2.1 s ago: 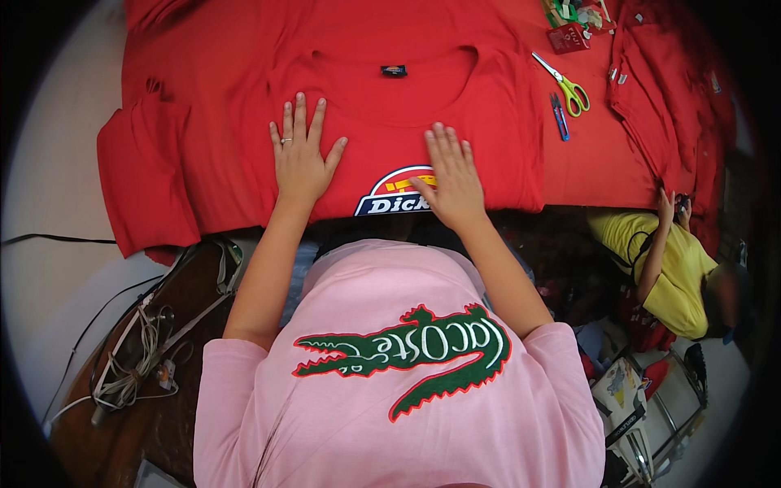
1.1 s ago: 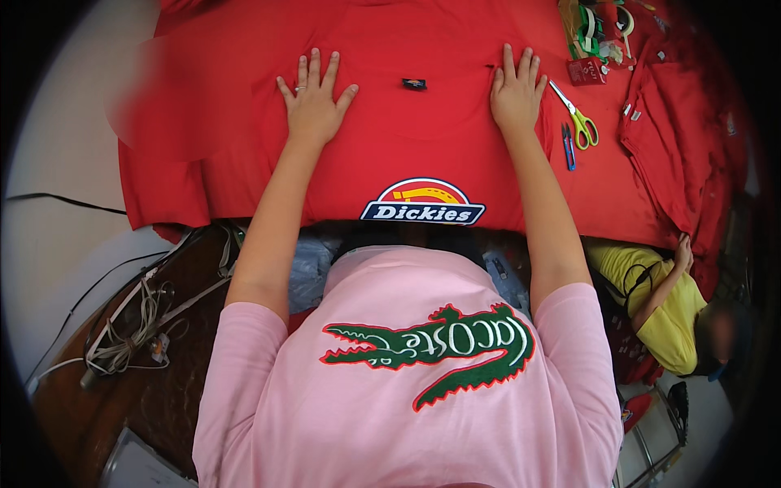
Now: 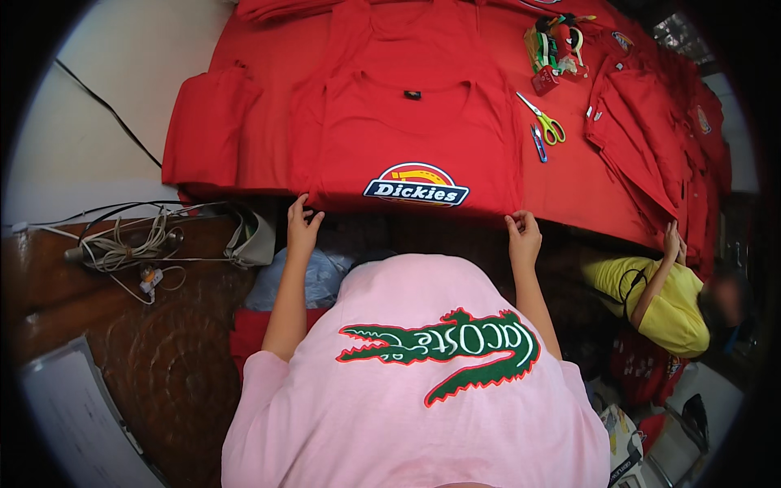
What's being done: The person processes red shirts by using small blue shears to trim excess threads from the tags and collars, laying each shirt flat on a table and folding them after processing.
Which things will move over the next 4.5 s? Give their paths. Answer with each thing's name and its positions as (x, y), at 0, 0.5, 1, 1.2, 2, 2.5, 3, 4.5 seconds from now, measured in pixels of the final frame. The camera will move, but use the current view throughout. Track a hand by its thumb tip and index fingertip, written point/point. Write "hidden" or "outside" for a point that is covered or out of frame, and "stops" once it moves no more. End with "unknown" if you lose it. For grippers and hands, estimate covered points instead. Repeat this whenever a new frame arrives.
red Dickies tank top: (412, 151) (411, 159) (408, 168) (411, 169) outside (403, 118) (405, 116) (437, 81)
small blue thread shears: (538, 144) (538, 144) (538, 144) (538, 144) (538, 144) (542, 146) (543, 140) (415, 69)
left hand: (322, 214)/(306, 197) (307, 209)/(291, 199) (300, 205)/(293, 202) (298, 200)/(290, 198) (168, 33)/(173, 24) (299, 132)/(297, 127) (335, 58)/(336, 59) (388, 78)/(380, 77)
right hand: (509, 217)/(520, 215) (503, 216)/(517, 219) (509, 211)/(517, 216) (518, 212)/(526, 212) (616, 25)/(610, 13) (544, 153)/(553, 146) (546, 138)/(547, 135) (409, 78)/(412, 82)

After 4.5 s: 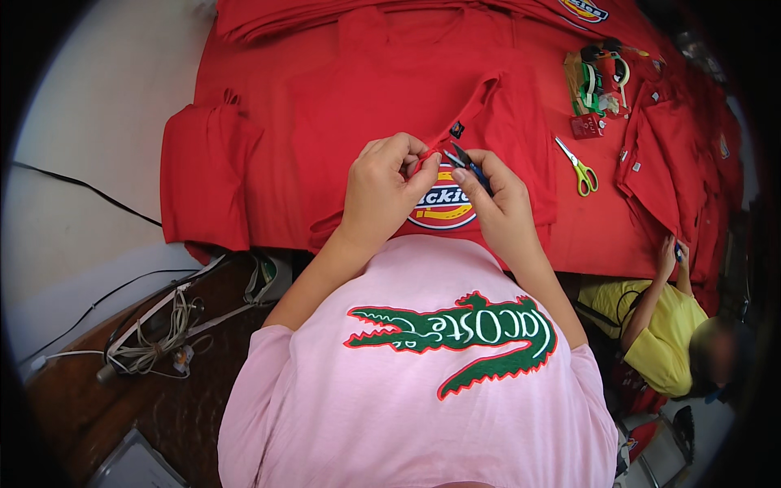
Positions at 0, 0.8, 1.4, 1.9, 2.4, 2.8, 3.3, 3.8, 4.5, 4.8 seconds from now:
red Dickies tank top: (476, 137) (480, 146) (482, 144) (481, 147) (450, 177) (439, 171) (436, 167) (443, 165) (464, 169) (463, 175)
small blue thread shears: (470, 168) (456, 170) (454, 167) (450, 170) (486, 161) (511, 117) (565, 180) (567, 176) (560, 197) (536, 170)
left hand: (429, 159)/(420, 158) (434, 164)/(426, 159) (433, 164)/(426, 157) (430, 161)/(426, 159) (433, 158)/(426, 151) (380, 111)/(388, 96) (315, 148)/(313, 141) (405, 97)/(413, 96) (482, 122)/(476, 113) (473, 135)/(466, 126)
right hand: (458, 170)/(458, 166) (452, 175)/(445, 177) (450, 173)/(443, 174) (446, 172)/(437, 175) (483, 139)/(470, 143) (499, 120)/(501, 116) (560, 172)/(571, 167) (495, 79)/(500, 69) (557, 194)/(565, 187) (538, 153)/(534, 148)

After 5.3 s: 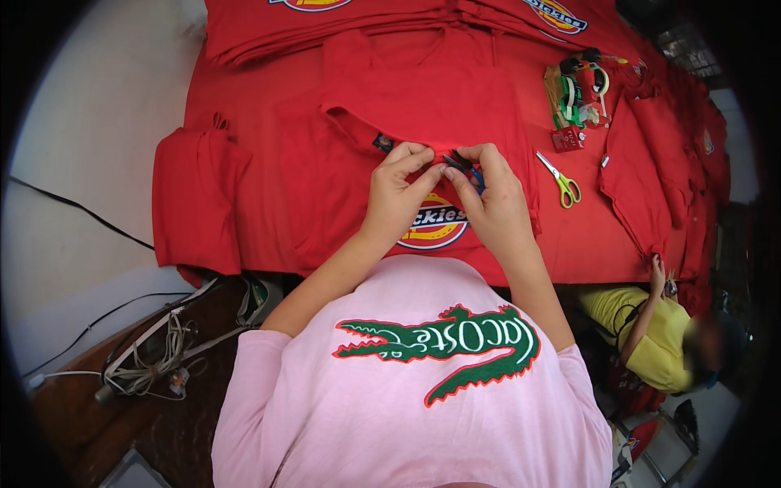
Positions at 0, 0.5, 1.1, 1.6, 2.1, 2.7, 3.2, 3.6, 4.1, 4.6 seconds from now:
red Dickies tank top: (437, 205) (436, 206) (436, 208) (436, 208) (434, 189) (418, 190) (500, 217) (518, 195) hidden outside
small blue thread shears: (467, 171) (465, 172) (461, 170) (466, 171) (550, 199) (555, 226) stops
left hand: (439, 170)/(438, 157) (439, 170)/(440, 161) (434, 170)/(436, 154) (437, 168)/(437, 159) (386, 142)/(373, 117) (309, 256)/(298, 254) (190, 249)/(188, 234) (180, 83)/(175, 64) unknown
right hand: (453, 171)/(468, 159) (451, 169)/(460, 165) (446, 173)/(459, 163) (456, 167)/(465, 164) (544, 196)/(555, 189) (531, 224)/(541, 223) (660, 236)/(664, 230) (663, 91)/(660, 68) unknown

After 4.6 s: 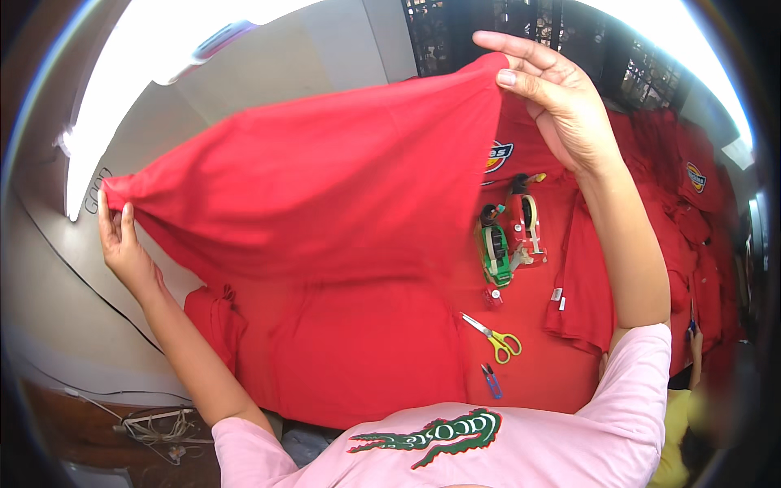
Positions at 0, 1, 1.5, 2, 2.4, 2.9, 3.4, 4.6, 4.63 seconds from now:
red Dickies tank top: (336, 183) (417, 81) (448, 148) stops
small blue thread shears: (492, 382) (492, 382) (492, 382) (492, 382) (502, 376) (512, 371) (493, 377) (412, 379) (413, 380)
red Dickies tank top: (366, 348) (366, 348) (366, 348) (366, 348) (350, 361) (363, 372) (400, 360) (325, 351) (326, 351)
left hand: (126, 205)/(103, 191) (292, 127)/(288, 107) (328, 317)/(327, 310) (288, 384)/(280, 380) (278, 378)/(273, 379) (279, 386)/(274, 386) (388, 288)/(396, 283) (348, 397)/(329, 334) (348, 398)/(330, 334)
right hand: (512, 71)/(491, 33) (573, 76)/(559, 64) (556, 207)/(551, 197) (482, 367)/(491, 363) (458, 387)/(467, 395) (503, 387)/(511, 381) (491, 385)/(494, 381) (372, 381)/(367, 360) (373, 382)/(368, 361)

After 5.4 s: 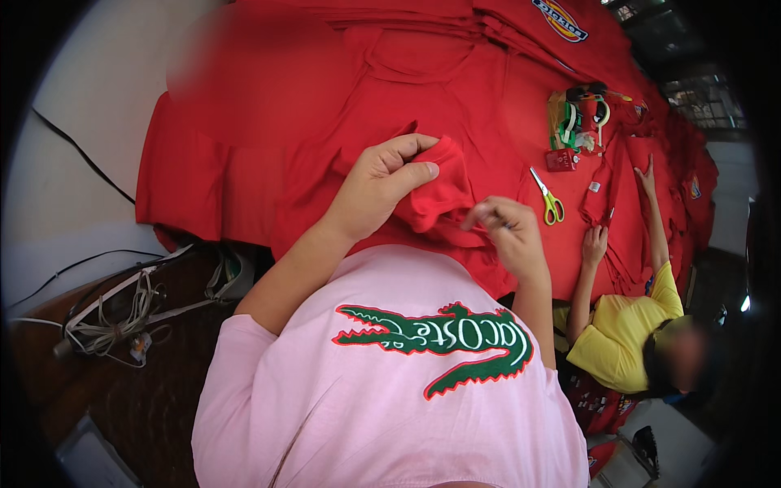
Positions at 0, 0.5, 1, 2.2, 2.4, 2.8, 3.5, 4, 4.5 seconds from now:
small blue thread shears: (498, 220) (493, 198) (503, 197) hidden hidden (571, 197) (468, 182) (450, 180) (448, 177)
red Dickies tank top: (427, 195) (422, 212) (439, 203) (413, 189) (411, 193) (442, 216) (418, 226) (415, 227) (409, 217)
left hand: (434, 171)/(447, 148) (422, 194)/(431, 165) (435, 186)/(437, 143) (310, 120)/(292, 114) (312, 125)/(299, 108) (379, 218)/(393, 191) (405, 184)/(402, 169) (409, 182)/(402, 168) (409, 167)/(402, 155)
right hand: (477, 208)/(472, 218) (451, 184)/(455, 184) (475, 187)/(475, 173) (605, 184)/(602, 168) (605, 188)/(599, 169) (544, 193)/(553, 183) (427, 184)/(421, 163) (436, 172)/(436, 161) (436, 179)/(440, 167)

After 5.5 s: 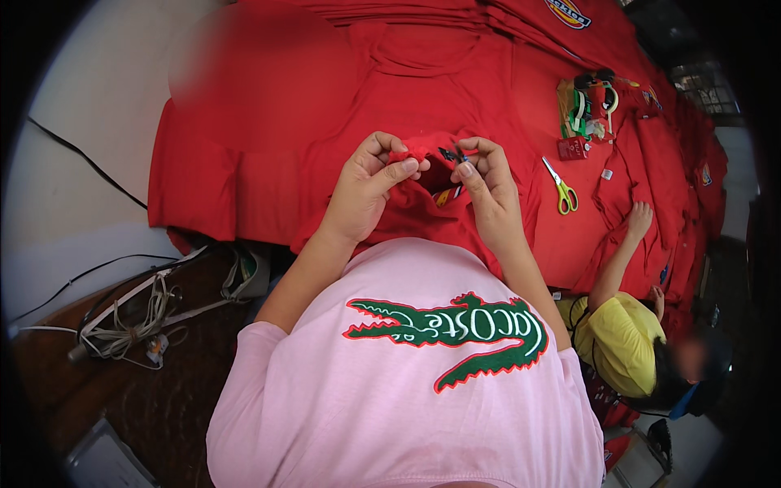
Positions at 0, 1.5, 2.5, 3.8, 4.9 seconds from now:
small blue thread shears: (466, 165) (472, 166) (469, 200) (564, 138) (464, 192)
red Dickies tank top: (421, 213) (425, 213) (436, 234) (413, 174) (425, 157)
left hand: (410, 162)/(401, 152) (407, 157)/(405, 149) (435, 191)/(426, 182) (303, 150)/(307, 142) (439, 199)/(441, 181)
right hand: (460, 165)/(461, 154) (454, 170)/(453, 157) (462, 205)/(451, 197) (558, 140)/(550, 140) (460, 198)/(461, 192)

